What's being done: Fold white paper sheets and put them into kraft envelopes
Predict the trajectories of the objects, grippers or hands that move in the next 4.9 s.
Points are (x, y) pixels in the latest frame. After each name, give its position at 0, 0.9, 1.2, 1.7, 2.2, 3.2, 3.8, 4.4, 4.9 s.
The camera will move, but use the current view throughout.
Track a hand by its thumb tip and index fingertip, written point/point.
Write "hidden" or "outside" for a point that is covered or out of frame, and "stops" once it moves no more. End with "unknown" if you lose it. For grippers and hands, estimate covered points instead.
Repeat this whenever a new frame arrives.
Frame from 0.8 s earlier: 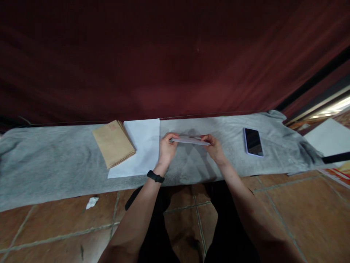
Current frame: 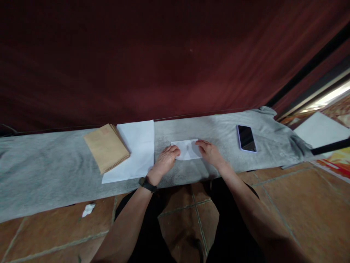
left hand: (171, 157)/(180, 158) (186, 153)/(186, 143) (187, 153)/(185, 143) (188, 154)/(185, 145) (191, 162)/(190, 151) (184, 159)/(183, 148) (182, 157)/(177, 146) (180, 157)/(176, 145) (185, 154)/(183, 144)
right hand: (200, 148)/(193, 145) (190, 153)/(190, 143) (192, 152)/(193, 142) (192, 152)/(193, 143) (192, 152)/(194, 142) (187, 156)/(187, 146) (191, 154)/(193, 144) (188, 165)/(187, 154) (189, 165)/(188, 154)

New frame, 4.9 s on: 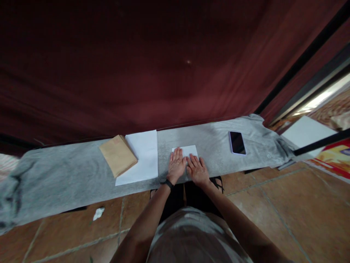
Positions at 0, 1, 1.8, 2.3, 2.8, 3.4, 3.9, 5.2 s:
folded white paper sheet: (185, 154) (183, 155) (185, 156) (184, 157) (181, 162) (188, 153) (185, 156) (186, 157)
left hand: (184, 159)/(182, 150) (178, 163)/(175, 153) (177, 158)/(174, 152) (174, 161)/(172, 154) (174, 162)/(173, 161) (179, 163)/(180, 162) (178, 171)/(182, 167) (183, 167)/(180, 157)
right hand: (188, 168)/(186, 159) (187, 156)/(188, 147) (187, 167)/(188, 157) (195, 158)/(191, 157) (189, 159)/(188, 160) (196, 157)/(193, 157) (198, 159)/(198, 152) (189, 160)/(189, 152)

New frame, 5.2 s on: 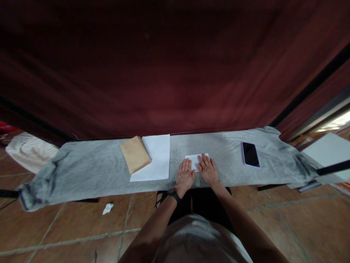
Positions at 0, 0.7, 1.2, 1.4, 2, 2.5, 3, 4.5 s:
kraft envelope: (135, 154) (133, 154) (139, 161) (143, 164) (174, 170) (178, 174) (182, 176) (193, 186)
left hand: (193, 171)/(190, 161) (136, 165)/(125, 164) unknown
right hand: (199, 166)/(199, 157) (203, 166)/(205, 157) (203, 166)/(205, 157) (203, 165)/(204, 157) (190, 176)/(187, 175) (197, 178)/(193, 177) (200, 179)/(196, 178) unknown

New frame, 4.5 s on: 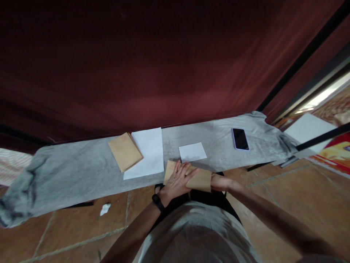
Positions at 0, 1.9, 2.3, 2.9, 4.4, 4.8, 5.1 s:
folded white paper sheet: (192, 152) (192, 152) (192, 152) (193, 151) (201, 159) stops
kraft envelope: (188, 176) (193, 188) (178, 172) (171, 166) (167, 165) (168, 167) (171, 166)
left hand: (190, 187)/(197, 169) (186, 198)/(196, 180) (175, 183)/(180, 163) (174, 175)/(172, 155) (173, 173)/(168, 155) (174, 175)/(172, 155) (177, 175)/(177, 154)

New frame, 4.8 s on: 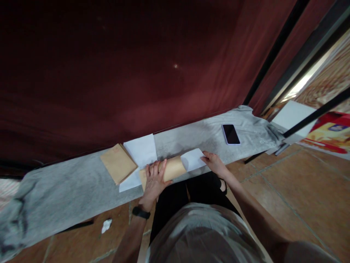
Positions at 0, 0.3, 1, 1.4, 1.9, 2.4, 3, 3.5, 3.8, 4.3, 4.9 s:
kraft envelope: (164, 172) (166, 171) (173, 170) (172, 168) (176, 161) (183, 150) (181, 149) stops
left hand: (171, 179)/(166, 160) (174, 179)/(170, 158) (177, 179)/(175, 158) (177, 178)/(175, 157) (176, 172)/(174, 154) (189, 165)/(186, 164) (180, 162)/(178, 160) (175, 156)/(175, 153) (185, 144)/(183, 137) (187, 152)/(188, 144) (187, 175)/(187, 163)
right hand: (202, 158)/(202, 161) (199, 162)/(199, 165) (190, 168)/(189, 170) (192, 166)/(191, 165) (193, 165)/(193, 160) (194, 163)/(194, 159) (198, 159)/(197, 157) (193, 162)/(188, 158) (193, 163)/(188, 158) (194, 163)/(188, 158) (191, 163)/(185, 158)

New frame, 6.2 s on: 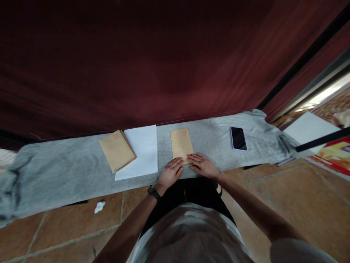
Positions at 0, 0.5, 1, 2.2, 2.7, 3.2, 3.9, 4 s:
left hand: (183, 169)/(185, 162) (179, 165)/(182, 162) (181, 170)/(185, 163) (188, 175)/(188, 163) (185, 175)/(182, 162) (185, 178)/(182, 163) (187, 155)/(187, 146) (186, 150)/(188, 142)
right hand: (191, 167)/(186, 160) (192, 162)/(189, 162) (192, 161)/(189, 160) (192, 172)/(189, 162) (193, 171)/(190, 162) (187, 173)/(185, 163) (190, 171)/(188, 161) (190, 171)/(188, 162)

